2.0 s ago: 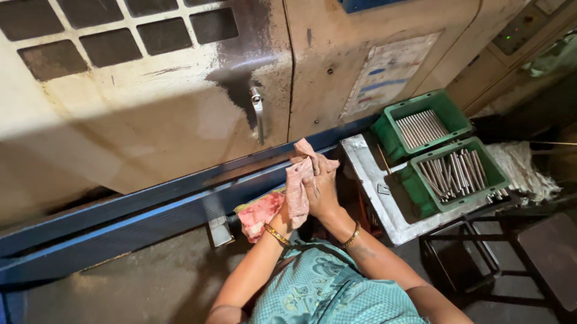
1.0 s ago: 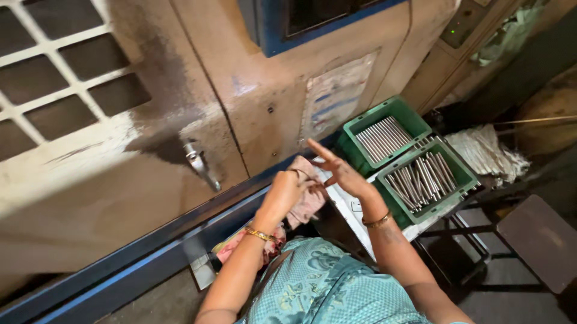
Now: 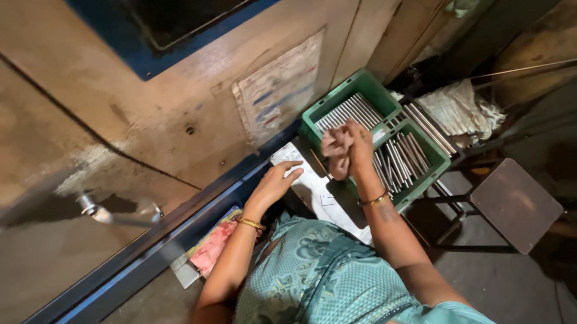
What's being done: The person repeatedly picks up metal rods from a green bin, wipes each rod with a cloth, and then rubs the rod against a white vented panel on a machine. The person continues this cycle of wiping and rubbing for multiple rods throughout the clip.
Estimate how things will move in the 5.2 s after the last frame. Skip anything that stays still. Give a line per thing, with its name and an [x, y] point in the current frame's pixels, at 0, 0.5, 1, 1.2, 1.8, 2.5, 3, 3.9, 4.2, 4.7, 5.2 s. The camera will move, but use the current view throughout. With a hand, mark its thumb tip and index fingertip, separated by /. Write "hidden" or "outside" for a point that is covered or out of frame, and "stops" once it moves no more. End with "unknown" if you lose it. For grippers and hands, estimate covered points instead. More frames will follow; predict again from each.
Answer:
pinkish-brown cloth rag: [337, 148] [291, 177] [267, 167] [267, 167] [297, 157] [311, 172] [310, 180] [293, 165] stops
shiny steel rod: [319, 163] [319, 163] [316, 167] [308, 163] [284, 157] [300, 152] [302, 152] [324, 135] [298, 158] [269, 167] [214, 256]
left hand: [299, 171]/[298, 163] [290, 159]/[294, 161] [246, 161]/[261, 159] [241, 160]/[265, 156] [281, 144]/[289, 150] [292, 156]/[295, 156] [308, 168]/[299, 163] [299, 140]/[308, 128] [291, 164]/[300, 151] [238, 210]/[233, 191] [163, 306]/[156, 295]
right hand: [351, 120]/[339, 126] [317, 156]/[315, 149] [313, 176]/[317, 175] [312, 167]/[310, 173] [298, 180]/[294, 183] [308, 176]/[304, 176] [326, 156]/[322, 144] [353, 118]/[342, 122] [304, 139]/[290, 142] [287, 155]/[284, 134] [240, 264]/[243, 252]

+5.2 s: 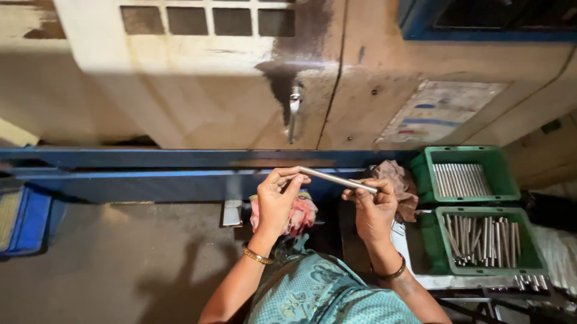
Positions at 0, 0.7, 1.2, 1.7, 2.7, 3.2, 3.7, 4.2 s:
shiny steel rod: [337, 180] [291, 191] [278, 153] [294, 130] [288, 129] [302, 120] [344, 23] [323, 29]
left hand: [300, 179]/[300, 170] [251, 186]/[250, 182] [241, 147]/[240, 145] [272, 146]/[273, 136] [291, 144]/[292, 122] [307, 135]/[313, 113] [294, 18]/outside [299, 17]/outside
right hand: [361, 189]/[368, 184] [312, 202]/[322, 196] [297, 166]/[307, 159] [307, 126]/[318, 111] [278, 137]/[274, 125] [295, 126]/[283, 108] [328, 18]/[329, 3] [303, 26]/[310, 5]

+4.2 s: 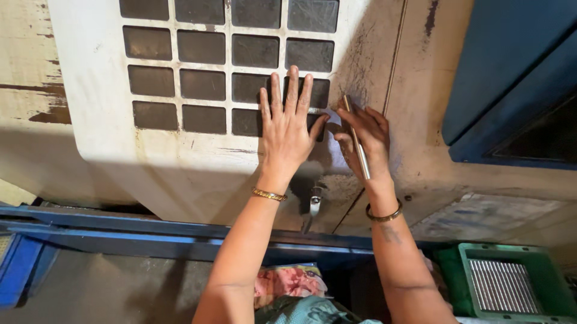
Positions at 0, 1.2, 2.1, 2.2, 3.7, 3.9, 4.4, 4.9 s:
left hand: [328, 117]/[308, 74] [306, 109]/[283, 74] [292, 132]/[293, 79] [300, 135]/[296, 78] [317, 111]/[281, 76] [314, 113]/[296, 94] [304, 116]/[305, 109] [318, 120]/[303, 119]

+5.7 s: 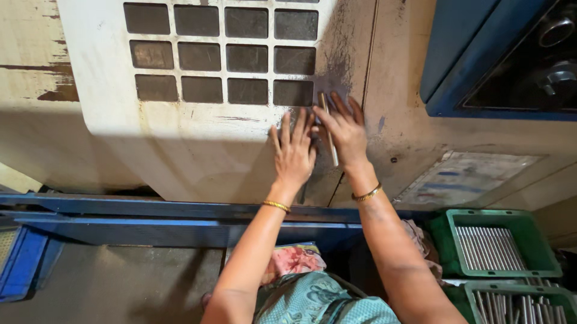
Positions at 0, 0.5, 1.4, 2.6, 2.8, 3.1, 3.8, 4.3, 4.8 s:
shiny steel rod: [329, 130] [328, 147] [329, 149] [375, 140] [384, 143] [388, 144] [390, 155] [339, 178] [326, 177]
left hand: [317, 146]/[310, 115] [311, 161]/[313, 134] [310, 164]/[314, 135] [300, 165]/[304, 138] [299, 166]/[304, 140] [297, 166]/[304, 140] [324, 168]/[316, 144] [305, 186]/[316, 183] [283, 188]/[296, 182]
right hand: [314, 128]/[316, 106] [314, 141]/[317, 124] [315, 139]/[317, 128] [360, 130]/[365, 117] [368, 133]/[372, 119] [373, 134]/[373, 122] [388, 144]/[357, 140] [369, 157]/[344, 163] [368, 159]/[353, 163]

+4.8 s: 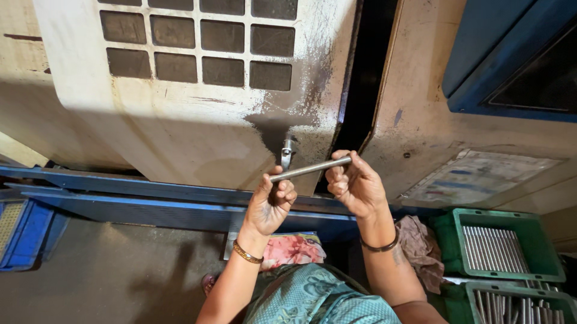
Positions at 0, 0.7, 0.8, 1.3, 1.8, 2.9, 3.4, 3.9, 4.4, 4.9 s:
shiny steel rod: [310, 168] [313, 168] [314, 169] [334, 175] [383, 142] [378, 156] [410, 134] [410, 115] [422, 120] [473, 115]
white sliding machine door with window grid: [199, 85] [199, 85] [199, 85] [199, 85] [199, 85] [199, 85] [199, 85] [200, 84] [191, 83] [182, 82]
left hand: [264, 178]/[278, 171] [267, 182]/[271, 174] [269, 185]/[273, 179] [298, 194]/[302, 195] [309, 150]/[316, 144] [337, 177]/[334, 171] [323, 136]/[334, 119] [302, 137]/[327, 116] [292, 134]/[296, 113] [271, 128]/[279, 109]
right hand: [356, 152]/[339, 155] [360, 153]/[354, 153] [361, 152]/[353, 151] [348, 163]/[323, 172] [366, 130]/[355, 123] [386, 140]/[365, 154] [394, 118]/[392, 115] [400, 98]/[404, 94] [417, 104]/[418, 102] [465, 103]/[456, 98]

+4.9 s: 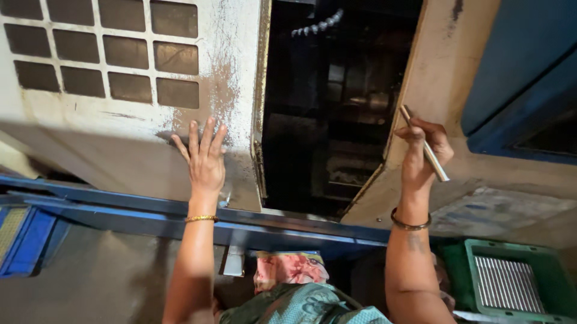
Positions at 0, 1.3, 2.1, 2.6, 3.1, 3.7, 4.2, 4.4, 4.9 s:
shiny steel rod: [424, 143] [301, 93] [280, 91] [272, 88] [274, 89] [275, 88] [280, 91] stops
shiny steel rod: hidden [296, 110] [302, 102] [273, 99] [275, 100] [275, 99] [305, 144] [372, 128] outside
left hand: [221, 146]/[225, 127] [228, 158]/[221, 135] [227, 156]/[221, 134] [224, 154]/[217, 132] [224, 156]/[217, 134] [219, 147]/[202, 129] [213, 136]/[189, 122] [213, 143]/[189, 128] [220, 158]/[198, 142]
right hand: [413, 130]/[409, 123] [333, 83]/[310, 83] [289, 79]/[292, 85] [259, 87]/[289, 79] [260, 93]/[291, 81] [259, 90]/[291, 79] [296, 134]/[296, 137] [362, 128]/[364, 124] outside

